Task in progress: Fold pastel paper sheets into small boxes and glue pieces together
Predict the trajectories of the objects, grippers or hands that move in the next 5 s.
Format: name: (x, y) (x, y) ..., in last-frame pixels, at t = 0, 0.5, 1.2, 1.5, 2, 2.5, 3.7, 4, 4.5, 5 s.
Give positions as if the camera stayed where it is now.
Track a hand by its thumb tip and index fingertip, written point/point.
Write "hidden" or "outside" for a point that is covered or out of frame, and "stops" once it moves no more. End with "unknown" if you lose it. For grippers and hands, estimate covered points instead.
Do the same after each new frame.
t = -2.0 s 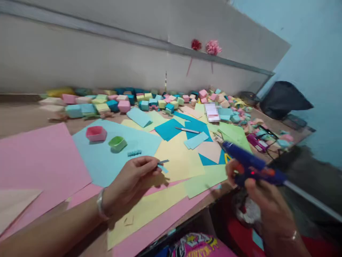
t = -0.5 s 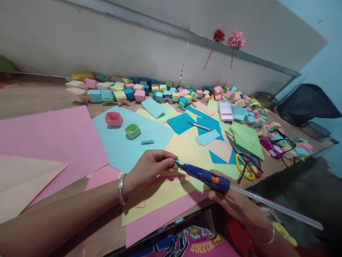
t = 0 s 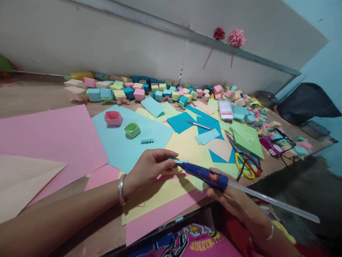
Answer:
blue hot glue gun: (208, 176) (207, 175) (210, 174) (228, 159) (216, 159) (212, 163) (207, 158) (205, 158) (205, 157) (217, 187)
light blue paper strip: (178, 162) (178, 158) (177, 152) (181, 156) (184, 168) (183, 171) (184, 174) (184, 176) (180, 168) (177, 161)
left hand: (180, 161)/(180, 158) (177, 157)/(178, 152) (174, 152)/(173, 142) (177, 156)/(176, 144) (182, 171)/(185, 156) (180, 172)/(179, 177) (180, 175)/(182, 177) (179, 176)/(179, 181) (179, 177)/(188, 181) (171, 163)/(174, 168)
right hand: (206, 189)/(207, 189) (204, 186)/(208, 188) (206, 183)/(212, 187) (202, 172)/(209, 164) (192, 170)/(200, 168) (190, 174)/(197, 171) (186, 178)/(189, 173) (186, 175)/(190, 173) (187, 169)/(190, 166) (204, 187)/(209, 192)

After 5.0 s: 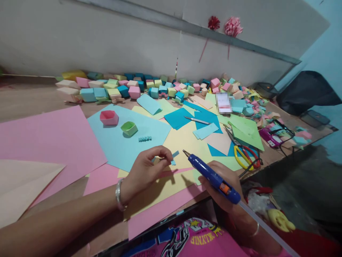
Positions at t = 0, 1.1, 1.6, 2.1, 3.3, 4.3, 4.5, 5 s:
blue hot glue gun: (215, 180) (208, 182) (210, 181) (209, 182) (205, 173) (206, 158) (206, 159) (203, 154)
light blue paper strip: (174, 157) (176, 163) (176, 164) (177, 164) (174, 157) (179, 166) (181, 168) (183, 172)
left hand: (168, 159)/(171, 163) (172, 162)/(174, 169) (174, 165)/(175, 170) (174, 164)/(175, 170) (172, 158)/(173, 163) (175, 168)/(177, 162) (178, 170)/(179, 165) (179, 176)/(180, 169)
right hand: (202, 180)/(207, 185) (199, 185)/(207, 190) (201, 186)/(208, 191) (201, 185)/(208, 190) (203, 179)/(210, 183) (180, 177)/(186, 161) (180, 172)/(185, 163) (183, 175)/(185, 169)

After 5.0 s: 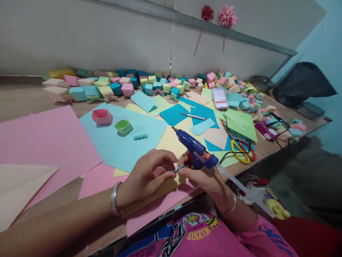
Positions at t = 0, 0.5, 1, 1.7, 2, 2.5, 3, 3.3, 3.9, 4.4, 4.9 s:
blue hot glue gun: (197, 150) (197, 150) (196, 149) (244, 121) (242, 123) (239, 125) stops
light blue paper strip: (178, 168) (178, 173) (178, 170) (176, 159) (173, 158) (172, 161) (175, 162) (175, 162) (173, 161) (172, 160) (169, 162)
left hand: (175, 173)/(175, 166) (178, 177)/(178, 172) (177, 172)/(177, 177) (175, 164)/(175, 170) (173, 161)/(174, 164) (172, 163)/(173, 163) (173, 163)/(173, 167) (174, 165)/(173, 168) (172, 163)/(172, 166) (168, 162)/(170, 163) (165, 163)/(169, 166)
right hand: (178, 171)/(181, 165) (178, 175)/(181, 169) (179, 173)/(181, 168) (241, 130)/(242, 127) (246, 128)/(243, 119) (178, 160)/(173, 163) (181, 162)/(180, 164) (180, 161)/(180, 166) (178, 164)/(173, 168) (179, 168)/(169, 161) (177, 171)/(166, 163)

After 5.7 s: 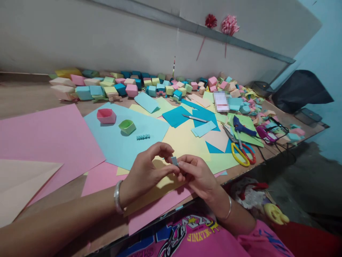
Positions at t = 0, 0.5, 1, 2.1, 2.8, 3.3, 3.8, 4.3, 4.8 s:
light blue paper strip: (174, 161) (177, 163) (179, 167) (178, 165) (174, 163) (177, 165) stops
left hand: (178, 166)/(173, 158) (179, 168)/(174, 169) (177, 169)/(180, 171) (177, 165)/(178, 168) (176, 164)/(174, 165) (176, 164)/(177, 164) (177, 166)/(176, 168) (177, 166)/(176, 164) (173, 165)/(176, 164)
right hand: (177, 163)/(176, 166) (182, 162)/(180, 161) (181, 164)/(183, 168) (183, 166)/(179, 168) (182, 170)/(175, 165) (183, 167)/(178, 166) (183, 170)/(177, 167) (181, 170)/(177, 168) (182, 169)/(179, 171)

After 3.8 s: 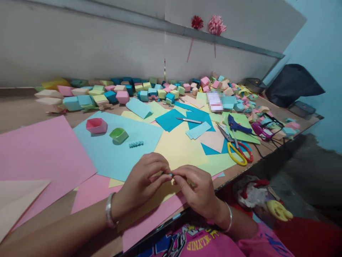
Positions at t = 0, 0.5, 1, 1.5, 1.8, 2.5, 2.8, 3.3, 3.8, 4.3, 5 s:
blue hot glue gun: (237, 126) (237, 126) (237, 126) (237, 126) (237, 126) (237, 126) (237, 126) (237, 126) (237, 126) (236, 125) (246, 117)
light blue paper strip: (172, 175) (169, 174) (171, 174) (169, 174) (167, 175) (170, 175) (170, 181) (168, 172) (161, 162) (162, 167) (162, 169)
left hand: (170, 174)/(169, 176) (169, 174)/(167, 173) (165, 174)/(168, 173) (163, 175)/(166, 173) (161, 176)/(167, 170) (165, 175)/(170, 176) (164, 180)/(169, 180) (167, 176)/(169, 168) (164, 164)/(163, 157) (169, 170)/(166, 175) (170, 172)/(169, 174)
right hand: (176, 178)/(169, 176) (174, 178)/(170, 177) (175, 177)/(171, 180) (173, 177)/(170, 179) (172, 179)/(167, 182) (174, 179)/(170, 179) (174, 185)/(168, 185) (177, 175)/(172, 176) (209, 148)/(205, 148) (246, 130)/(241, 124) (256, 123)/(253, 110)

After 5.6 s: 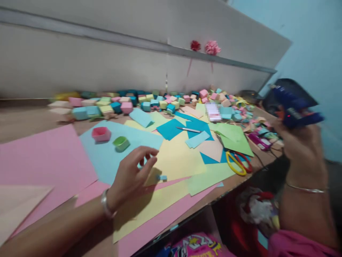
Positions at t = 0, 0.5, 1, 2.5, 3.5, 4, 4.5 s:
blue hot glue gun: (294, 107) (177, 119) (172, 131) (165, 142) (163, 144) (164, 143) (166, 141)
blue accordion-folded paper spring: hidden hidden (145, 152) (137, 145) stops
left hand: (154, 158)/(156, 155) (141, 156)/(142, 153) (145, 154)/(148, 150) (142, 147)/(135, 146) stops
right hand: (271, 120)/(277, 110) (172, 131)/(174, 129) (169, 139)/(168, 136) (164, 148)/(164, 150) (162, 151)/(164, 154) (162, 150)/(165, 154) (164, 145)/(166, 146)

